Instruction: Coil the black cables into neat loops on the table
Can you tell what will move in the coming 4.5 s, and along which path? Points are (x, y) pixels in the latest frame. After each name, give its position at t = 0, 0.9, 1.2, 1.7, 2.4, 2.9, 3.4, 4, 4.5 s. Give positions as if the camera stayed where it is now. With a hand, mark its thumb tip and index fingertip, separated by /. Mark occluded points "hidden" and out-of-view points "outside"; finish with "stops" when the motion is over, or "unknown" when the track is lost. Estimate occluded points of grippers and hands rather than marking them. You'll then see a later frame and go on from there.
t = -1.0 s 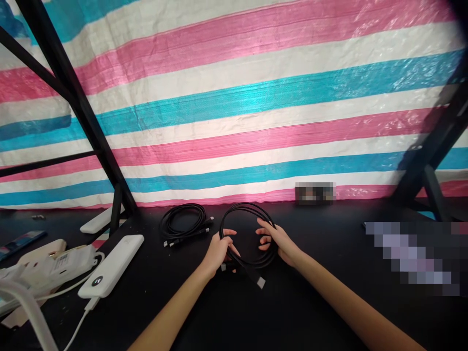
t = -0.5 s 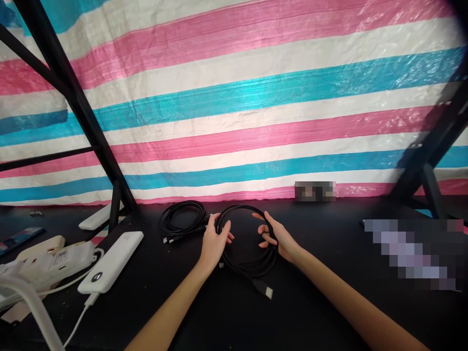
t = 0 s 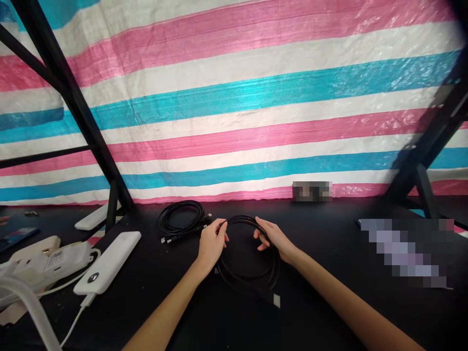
left hand: (226, 223)/(229, 223) (234, 222)/(230, 226) (236, 223)/(231, 230) (231, 230)/(233, 235) (225, 231)/(229, 229) (230, 226)/(232, 231) (241, 229)/(241, 231) (241, 239)/(264, 246) (244, 244)/(266, 255)
right hand: (255, 217)/(252, 227) (250, 227)/(247, 216) (252, 226)/(247, 221) (250, 229)/(245, 226) (249, 231)/(245, 227) (249, 230)/(248, 233) (251, 224)/(261, 233) (259, 216)/(268, 228) (262, 213)/(267, 224)

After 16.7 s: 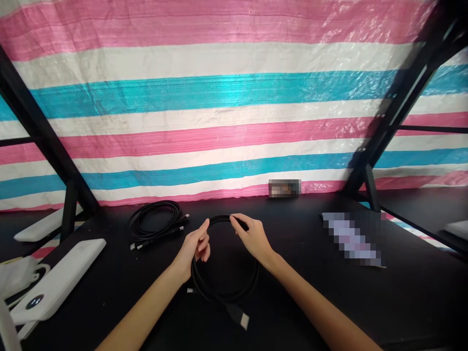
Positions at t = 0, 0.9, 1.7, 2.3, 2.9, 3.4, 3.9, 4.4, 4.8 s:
coiled black HDMI cable: (225, 257) (206, 229) (221, 220) (230, 238) (220, 241) (222, 262) (225, 266) (226, 264) (225, 269)
left hand: (209, 219)/(202, 241) (179, 209)/(170, 233) (211, 225)/(212, 232) (211, 224)/(214, 233) (201, 218)/(200, 223) (210, 223)/(212, 224) (217, 228)/(208, 244) (214, 238)/(238, 249) (209, 256)/(243, 266)
right hand: (232, 218)/(228, 219) (223, 225)/(227, 238) (241, 206)/(239, 211) (238, 212)/(246, 198) (233, 218)/(242, 233) (226, 229)/(225, 221) (228, 221)/(231, 233) (233, 213)/(245, 230) (232, 216)/(244, 232)

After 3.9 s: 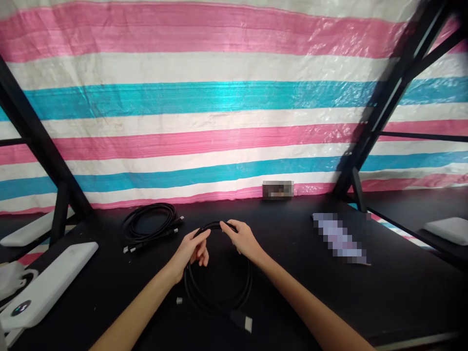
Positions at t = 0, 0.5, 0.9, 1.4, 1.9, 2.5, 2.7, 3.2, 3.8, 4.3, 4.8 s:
coiled black HDMI cable: (218, 267) (219, 264) (218, 269) (222, 254) (223, 243) (221, 238) (221, 239) (220, 244) (209, 228) (224, 222) (224, 218)
left hand: (211, 229)/(202, 245) (208, 239)/(231, 249) (202, 256)/(236, 266) (198, 242)/(231, 266) (213, 241)/(220, 238) (205, 234)/(211, 232) (206, 235)/(208, 229) (201, 224)/(205, 222) (192, 217)/(193, 229) (197, 225)/(193, 217) (185, 227)/(184, 218)
right hand: (221, 222)/(225, 235) (227, 215)/(238, 231) (225, 217)/(237, 233) (237, 206)/(242, 223) (235, 207)/(234, 217) (237, 205)/(231, 213) (239, 204)/(232, 214) (234, 210)/(230, 212) (224, 226)/(225, 228) (233, 219)/(230, 216) (229, 222)/(233, 214)

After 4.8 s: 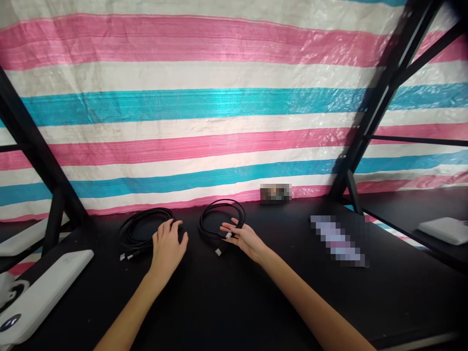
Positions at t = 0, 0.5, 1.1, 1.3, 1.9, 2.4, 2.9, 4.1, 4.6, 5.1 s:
coiled black HDMI cable: (222, 222) (221, 222) (220, 220) (219, 223) (219, 223) (221, 225) (222, 226) (229, 230) (229, 230) (216, 234)
left hand: (183, 232)/(182, 223) (172, 227)/(171, 220) (198, 236)/(201, 231) (204, 241)/(207, 233) (205, 244)/(206, 235) (206, 245)/(206, 236) (206, 248)/(204, 236) (198, 235)/(206, 236) (204, 238)/(209, 239) (203, 233)/(203, 240)

